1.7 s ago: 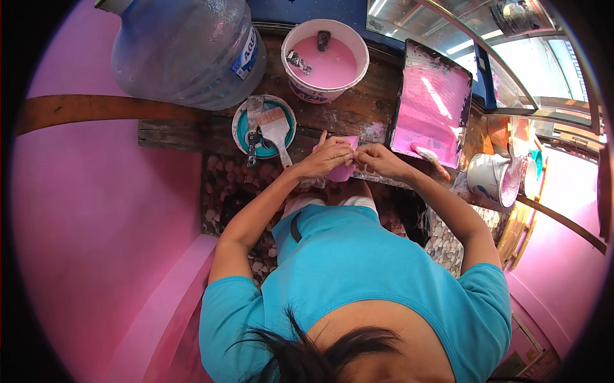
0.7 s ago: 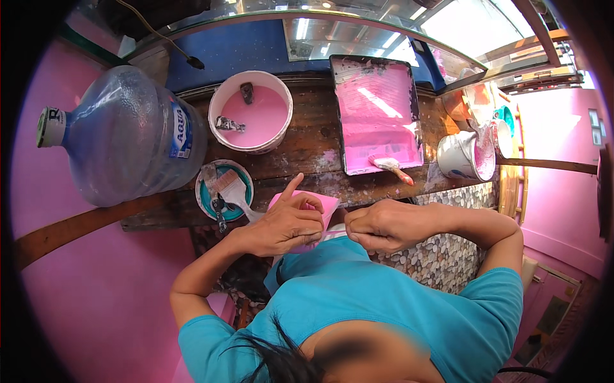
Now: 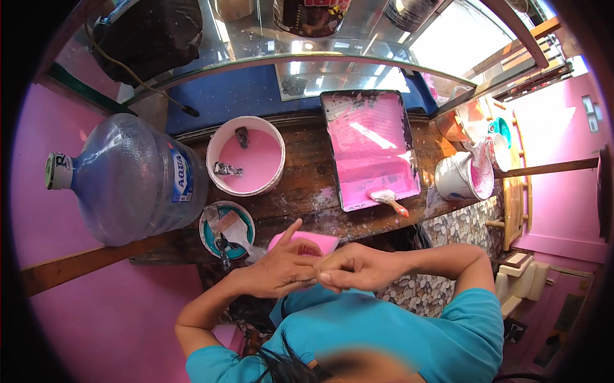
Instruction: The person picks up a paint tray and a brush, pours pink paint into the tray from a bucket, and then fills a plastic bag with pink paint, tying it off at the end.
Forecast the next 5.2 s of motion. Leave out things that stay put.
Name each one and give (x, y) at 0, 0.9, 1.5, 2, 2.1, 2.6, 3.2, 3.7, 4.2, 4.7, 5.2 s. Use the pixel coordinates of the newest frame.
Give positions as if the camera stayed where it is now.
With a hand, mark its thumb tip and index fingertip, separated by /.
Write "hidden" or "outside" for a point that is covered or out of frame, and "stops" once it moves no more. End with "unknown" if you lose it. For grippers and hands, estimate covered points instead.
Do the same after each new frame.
plastic bag of pink paint: (305, 251) (295, 223) (291, 228) (287, 236) (284, 237) (285, 226) (289, 230) (292, 229) (291, 227) (296, 226) (288, 223)
left hand: (312, 282)/(321, 279) (302, 232)/(300, 236) (296, 228)/(299, 228) (290, 227)/(288, 219) (290, 228)/(287, 219) (279, 217)/(273, 213) (286, 218)/(280, 210) (287, 215)/(290, 212) (291, 217)/(292, 212) (295, 214)/(295, 210) (295, 211)/(293, 208)
right hand: (324, 279)/(336, 288) (324, 191)/(325, 195) (306, 222)/(308, 217) (288, 221)/(293, 219) (286, 219)/(291, 218) (278, 204)/(285, 205) (280, 200)/(280, 205) (276, 203)/(279, 202) (300, 215)/(303, 212) (301, 213)/(305, 207) (298, 203)/(301, 199)

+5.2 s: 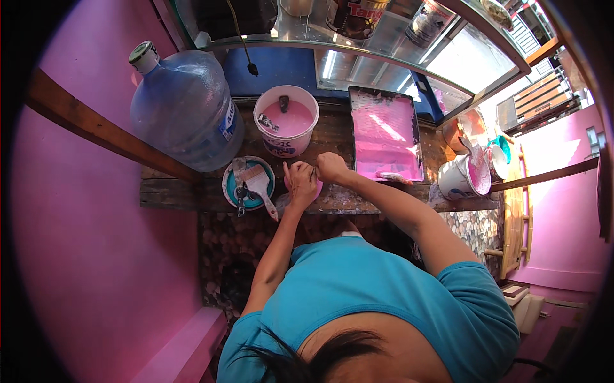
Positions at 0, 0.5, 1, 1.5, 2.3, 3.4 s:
plastic bag of pink paint: (307, 185) (311, 181) (306, 178) (309, 183) (318, 187) (358, 189)
left hand: (315, 173)/(315, 170) (320, 172)/(319, 172) (322, 173)/(322, 172) (322, 178)/(323, 180) (325, 186)/(327, 187) (348, 163)/(370, 168)
right hand: (319, 169)/(322, 167) (326, 170)/(327, 169) (329, 168)/(330, 168) (329, 159)/(330, 156) (315, 204)/(321, 169) (377, 178)/(372, 173)

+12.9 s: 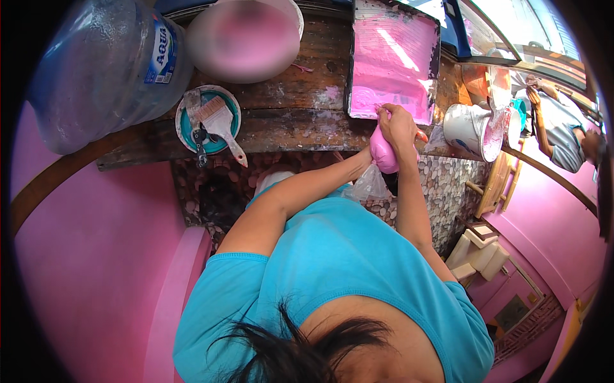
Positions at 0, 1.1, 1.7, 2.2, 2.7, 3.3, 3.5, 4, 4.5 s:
plastic bag of pink paint: (383, 149) (383, 149) (382, 148) (381, 146) (381, 146) (373, 139) (373, 139) (304, 122) (260, 116)
right hand: (382, 109)/(384, 107) (381, 109)/(385, 108) (380, 109)/(384, 108) (382, 104)/(386, 104) (383, 105)/(386, 105) (387, 103)/(390, 103) (394, 106)/(395, 105) (322, 102)/(324, 102) (255, 100)/(257, 96)

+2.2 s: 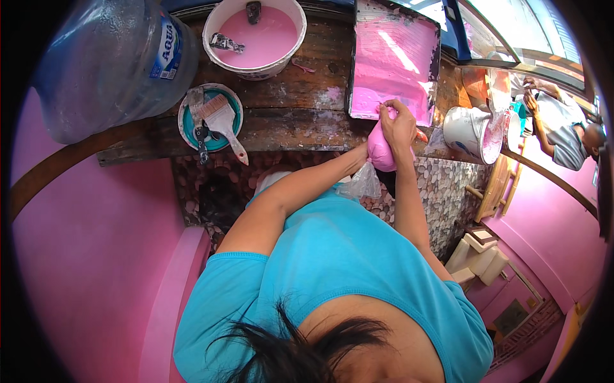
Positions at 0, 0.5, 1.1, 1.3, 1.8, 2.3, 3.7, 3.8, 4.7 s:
plastic bag of pink paint: (381, 147) (381, 147) (373, 140) (372, 139) (305, 120) (263, 114) (267, 109) stops
left hand: (388, 117)/(406, 124) (391, 122)/(407, 127) (378, 114)/(396, 126) (372, 105)/(393, 120) (264, 84)/(304, 89) (211, 123)/(233, 105) (239, 125)/(237, 115) (234, 127)/(231, 118) (241, 165)/(238, 158)
right hand: (383, 105)/(386, 106) (383, 106)/(387, 107) (388, 104)/(390, 104) (394, 107)/(395, 106) (323, 102)/(325, 101) (257, 99)/(260, 95) (298, 49)/(302, 66) (265, 31)/(281, 43) (249, 47)/(254, 52)

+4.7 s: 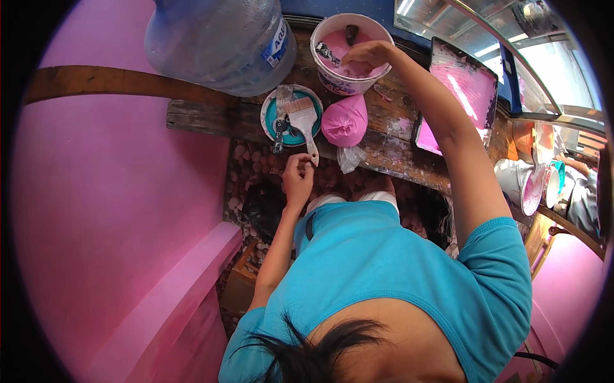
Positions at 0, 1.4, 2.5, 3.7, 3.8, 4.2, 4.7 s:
paintbrush with orange-tipped handle: (470, 159) (470, 159) hidden (461, 134) (453, 133) (474, 146) (477, 144)
left hand: (308, 166)/(308, 159) (338, 162)/(339, 162) (307, 185)/(310, 190) (403, 142)/(399, 139) (402, 140)/(398, 138) (397, 139)/(394, 137) (396, 139)/(392, 137)
right hand: (338, 65)/(341, 71) (435, 121)/(429, 128) (357, 44)/(360, 44) (452, 133)/(451, 132) (444, 130)/(444, 129) (465, 144)/(464, 141) (464, 143)/(463, 139)

